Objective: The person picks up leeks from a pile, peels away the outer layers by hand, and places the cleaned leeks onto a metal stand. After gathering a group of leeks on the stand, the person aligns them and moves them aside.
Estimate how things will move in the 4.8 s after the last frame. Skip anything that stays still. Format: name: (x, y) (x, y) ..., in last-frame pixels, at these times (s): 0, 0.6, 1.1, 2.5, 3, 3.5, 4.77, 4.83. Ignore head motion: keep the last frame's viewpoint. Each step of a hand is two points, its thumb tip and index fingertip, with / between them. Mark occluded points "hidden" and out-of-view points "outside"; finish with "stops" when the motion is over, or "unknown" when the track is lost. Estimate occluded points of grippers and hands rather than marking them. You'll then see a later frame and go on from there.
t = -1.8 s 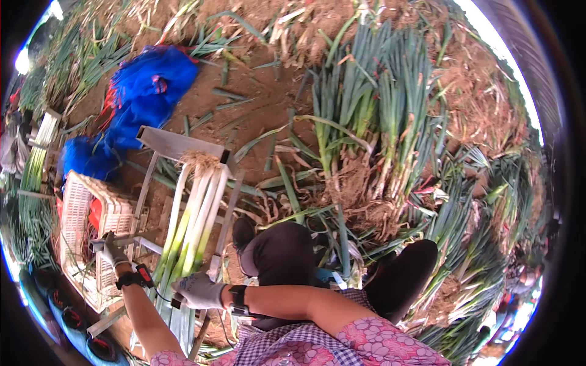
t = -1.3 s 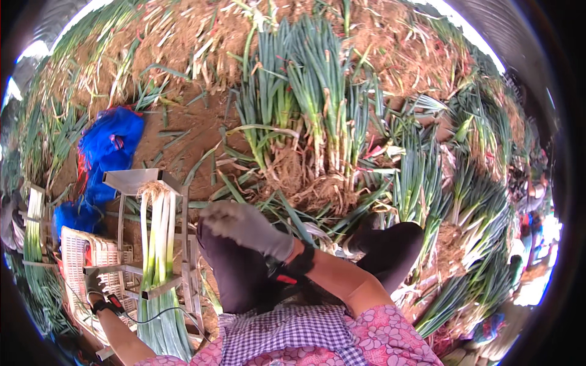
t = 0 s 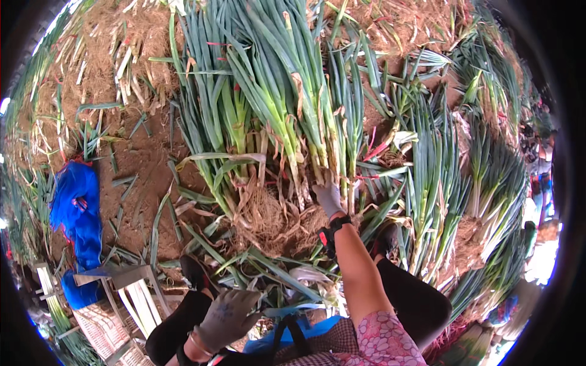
thick leek with roots: hidden hidden hidden (322, 149) (319, 153) (313, 164) (356, 158) (379, 178)
bunch of unpeeled leeks: (289, 146) (289, 146) (289, 146) (289, 146) (289, 146) (299, 170) (286, 167) (286, 167)
left hand: (262, 316)/(261, 295) (270, 315)/(268, 297) (270, 314)/(269, 295) (285, 291)/(284, 275) (311, 242)/(297, 225) (309, 237)/(296, 234) (300, 318)/(302, 304) (304, 329)/(305, 317)
right hand: (315, 187)/(330, 168) (322, 181)/(327, 170) (313, 183)/(324, 174) (338, 206)/(337, 197) (317, 207)/(311, 198) (318, 220)/(322, 205) (395, 243)/(384, 239) (421, 268)/(408, 264)

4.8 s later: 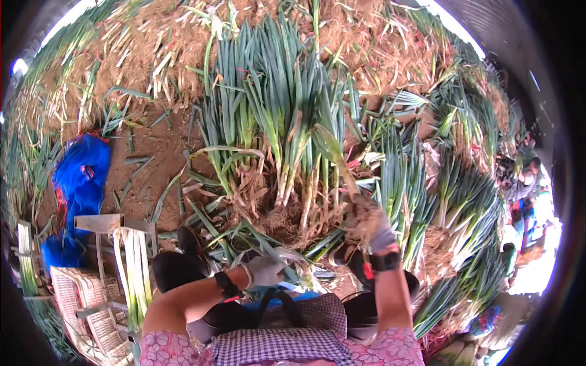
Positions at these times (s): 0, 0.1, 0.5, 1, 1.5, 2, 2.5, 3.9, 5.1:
thick leek with roots: (331, 149) (344, 157) (391, 218) (225, 199) (192, 173) (207, 183) (195, 195) (201, 181) (197, 178)
left hand: (283, 277)/(285, 267) (285, 289)/(286, 281) (287, 296)/(289, 288) (173, 172)/(183, 163) (173, 164)/(180, 158) (190, 182)/(198, 173) (188, 184)/(196, 179) (178, 186)/(186, 179) (178, 179)/(176, 174)
right hand: (356, 200)/(349, 199) (374, 208)/(366, 208) (461, 340)/(432, 321) (294, 259)/(291, 244) (271, 250)/(278, 244) (198, 214)/(204, 194) (223, 244)/(231, 231) (227, 218)/(229, 201) (250, 222)/(250, 224)

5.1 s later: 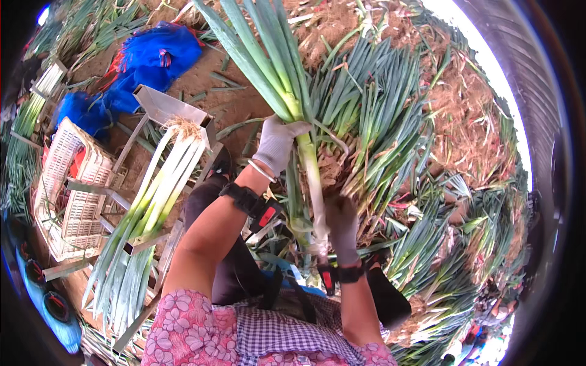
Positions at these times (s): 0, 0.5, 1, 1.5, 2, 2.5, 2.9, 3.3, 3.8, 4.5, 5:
thick leek with roots: (302, 133) (328, 135) (314, 138) (300, 129) (269, 118) (255, 108) (287, 111) (294, 109) (282, 116) (277, 117) (347, 178)
left hand: (311, 124)/(307, 118) (332, 124)/(331, 111) (322, 126)/(320, 121) (321, 133)/(317, 137) (283, 119)/(281, 122) (268, 112)/(266, 114) (304, 117)/(302, 120) (310, 126)/(308, 126) (298, 122)/(295, 123) (297, 118)/(300, 120) (328, 148)/(337, 162)
right hand: (333, 200)/(332, 202) (316, 194)/(319, 183) (322, 177)/(333, 172) (302, 211)/(299, 203) (329, 239)/(322, 231) (352, 266)/(352, 255) (313, 205)/(310, 204) (335, 227)/(339, 209) (332, 218)/(330, 200) (346, 252)/(349, 237) (375, 239)/(382, 226)

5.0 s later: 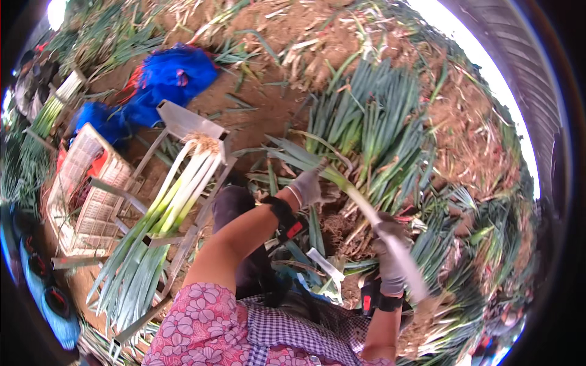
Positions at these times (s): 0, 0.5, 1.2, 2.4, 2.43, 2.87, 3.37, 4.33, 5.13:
thick leek with roots: (348, 188) (340, 170) (307, 144) (298, 162) (298, 163) (297, 164) (290, 158) (289, 150) (352, 186)
left hand: (332, 163)/(340, 176) (344, 157)/(347, 157) (300, 123)/(317, 128) (290, 122)/(327, 134) (289, 120)/(325, 132) (295, 123)/(321, 134) (280, 114)/(304, 125) (310, 157)/(313, 159) (371, 227)/(381, 211)
right hand: (374, 239)/(379, 227) (338, 177)/(345, 169) (340, 247)/(347, 234) (309, 206)/(318, 200) (319, 205)/(323, 200) (317, 200)/(319, 198) (344, 241)/(347, 234) (337, 261)/(341, 247) (351, 228)/(356, 218)

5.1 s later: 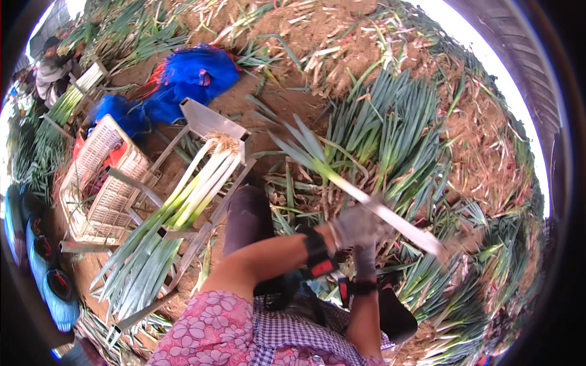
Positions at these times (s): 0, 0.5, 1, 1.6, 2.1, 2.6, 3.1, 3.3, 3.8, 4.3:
thick leek with roots: (353, 190) (423, 194) (88, 197) (145, 199) (139, 206) (176, 187) (176, 187) hidden hidden hidden
left hand: (371, 230)/(381, 214) (400, 205)/(411, 187) (91, 202)/(93, 187) (137, 220)/(136, 217) (141, 231)/(140, 220) (144, 226)/(144, 219) (201, 155)/(207, 150) (327, 208)/(332, 205) (320, 229)/(324, 224) (321, 229)/(325, 225)
right hand: (351, 231)/(357, 222) (464, 220)/(456, 199) (355, 210)/(348, 205) (346, 235)/(343, 232) (315, 232)/(311, 230) (299, 239)/(295, 236) (345, 245)/(341, 247) (345, 244)/(341, 245) (357, 233)/(352, 235) (359, 231)/(357, 228)

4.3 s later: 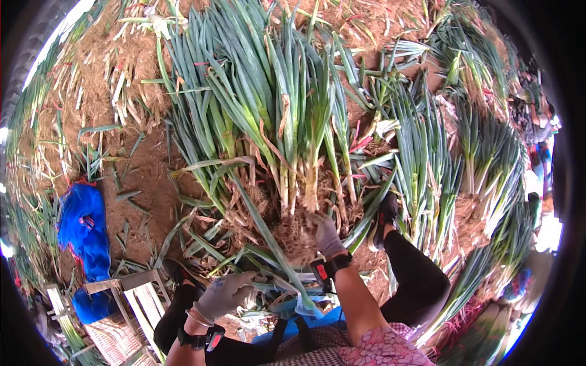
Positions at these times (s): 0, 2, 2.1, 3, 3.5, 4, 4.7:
thick leek with roots: hidden (296, 153) (323, 155) (306, 153) (311, 159) (308, 176) (218, 250)
unpeeled leek: (313, 157) (340, 154) (340, 154) (340, 154) (340, 154) (340, 154) hidden
bunch of unpeeled leeks: (284, 160) (284, 160) (284, 160) (236, 166) (249, 174) (249, 174) hidden
left hand: (251, 289)/(254, 276) (256, 295)/(255, 279) (264, 292)/(263, 276) (266, 296)/(266, 279) (261, 298)/(260, 282) (260, 288)/(258, 273) (207, 225)/(227, 214)
right hand: (311, 213)/(307, 208) (286, 178)/(287, 171) (332, 169)/(335, 159) (240, 204)/(245, 178) (319, 204)/(322, 201) (310, 226)/(307, 222) (311, 332)/(308, 307)

